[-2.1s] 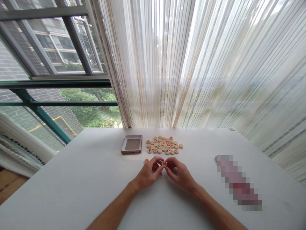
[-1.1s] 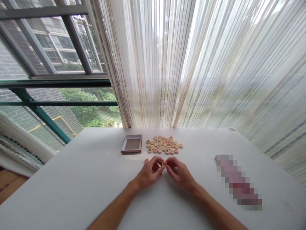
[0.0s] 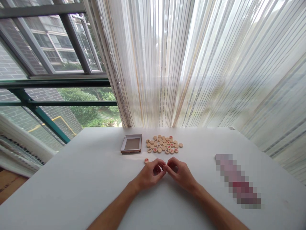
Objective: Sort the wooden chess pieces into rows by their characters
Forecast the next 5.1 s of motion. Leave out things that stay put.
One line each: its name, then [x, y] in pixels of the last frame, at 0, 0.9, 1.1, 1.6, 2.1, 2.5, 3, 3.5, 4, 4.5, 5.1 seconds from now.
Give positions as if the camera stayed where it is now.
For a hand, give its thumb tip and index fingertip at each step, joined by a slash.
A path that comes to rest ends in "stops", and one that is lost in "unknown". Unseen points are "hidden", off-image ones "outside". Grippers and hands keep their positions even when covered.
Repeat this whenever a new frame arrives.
left hand: [166, 172]/[166, 167] [165, 169]/[165, 163] [165, 169]/[164, 163] [164, 167]/[164, 163] [165, 169]/[162, 166] [165, 169]/[161, 167] [162, 164]/[162, 166] [164, 167]/[164, 163] [165, 169]/[164, 163] [166, 171]/[164, 164] [166, 172]/[166, 166]
right hand: [165, 166]/[168, 168] [168, 165]/[166, 165] [167, 168]/[166, 165] [166, 169]/[165, 166] [164, 171]/[164, 168] [165, 173]/[164, 170] [164, 172]/[164, 169] [166, 168]/[165, 165] stops

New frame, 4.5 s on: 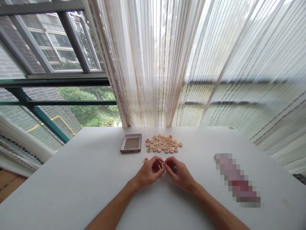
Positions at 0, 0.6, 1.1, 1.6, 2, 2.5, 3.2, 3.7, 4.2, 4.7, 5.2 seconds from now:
left hand: [166, 170]/[164, 163] [166, 171]/[166, 165] [165, 171]/[165, 165] [165, 169]/[164, 163] [165, 167]/[164, 162] [165, 167]/[163, 163] [163, 163]/[163, 165] [164, 165]/[164, 163] [165, 168]/[164, 162] [166, 171]/[164, 164] [166, 172]/[165, 166]

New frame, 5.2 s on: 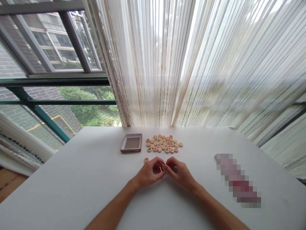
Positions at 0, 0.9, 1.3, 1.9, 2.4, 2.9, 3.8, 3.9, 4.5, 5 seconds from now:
round wooden chess piece with red character: [164, 167] [164, 164] [164, 164] [163, 164] [153, 154] [147, 151] [153, 159] stops
left hand: [166, 172]/[165, 166] [165, 169]/[164, 163] [165, 167]/[165, 163] [165, 166]/[164, 163] [154, 154]/[152, 152] [149, 150]/[146, 149] [154, 158]/[154, 156] [155, 159]/[154, 158] [154, 165]/[154, 156] [153, 163]/[154, 156]
right hand: [165, 166]/[167, 168] [167, 166]/[166, 165] [166, 168]/[166, 165] [166, 168]/[165, 165] [167, 167]/[165, 162] [168, 167]/[165, 163] [168, 167]/[165, 165] [168, 166]/[165, 165] [168, 167]/[165, 166] [169, 165]/[166, 163]

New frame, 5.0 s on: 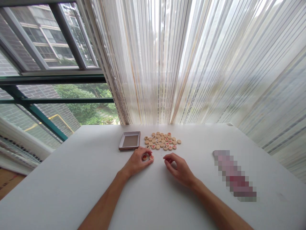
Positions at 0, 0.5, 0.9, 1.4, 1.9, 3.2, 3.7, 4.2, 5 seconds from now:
round wooden chess piece with red character: [175, 147] [175, 147] [174, 149] [169, 155] [162, 161] [162, 161] [162, 163] [163, 163] [162, 160]
left hand: [152, 160]/[152, 154] [153, 160]/[153, 154] [160, 167]/[160, 165] [161, 169]/[162, 165] [163, 164]/[161, 161] [163, 165]/[162, 160] [163, 169]/[163, 162] [163, 168]/[163, 162] [163, 165]/[162, 159]
right hand: [167, 161]/[164, 160] [177, 152]/[174, 146] [175, 155]/[172, 149] [170, 158]/[169, 157] [164, 165]/[164, 163] [166, 163]/[163, 162] [163, 165]/[165, 165] [165, 162]/[164, 164] [165, 164]/[163, 162]

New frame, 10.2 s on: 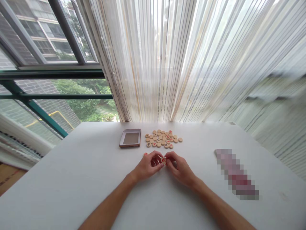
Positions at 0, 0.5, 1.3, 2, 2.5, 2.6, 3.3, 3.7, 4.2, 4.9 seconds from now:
round wooden chess piece with red character: [164, 160] [163, 159] [162, 160] [162, 161] [163, 160] [164, 160] [163, 162] [164, 163] [164, 162] [157, 153]
left hand: [165, 165]/[163, 159] [164, 164]/[163, 158] [164, 163]/[162, 159] [161, 157]/[162, 158] [164, 164]/[163, 157] [164, 163]/[163, 157] [166, 166]/[164, 160] [165, 167]/[164, 161] [165, 168]/[164, 161] [157, 157]/[158, 152]

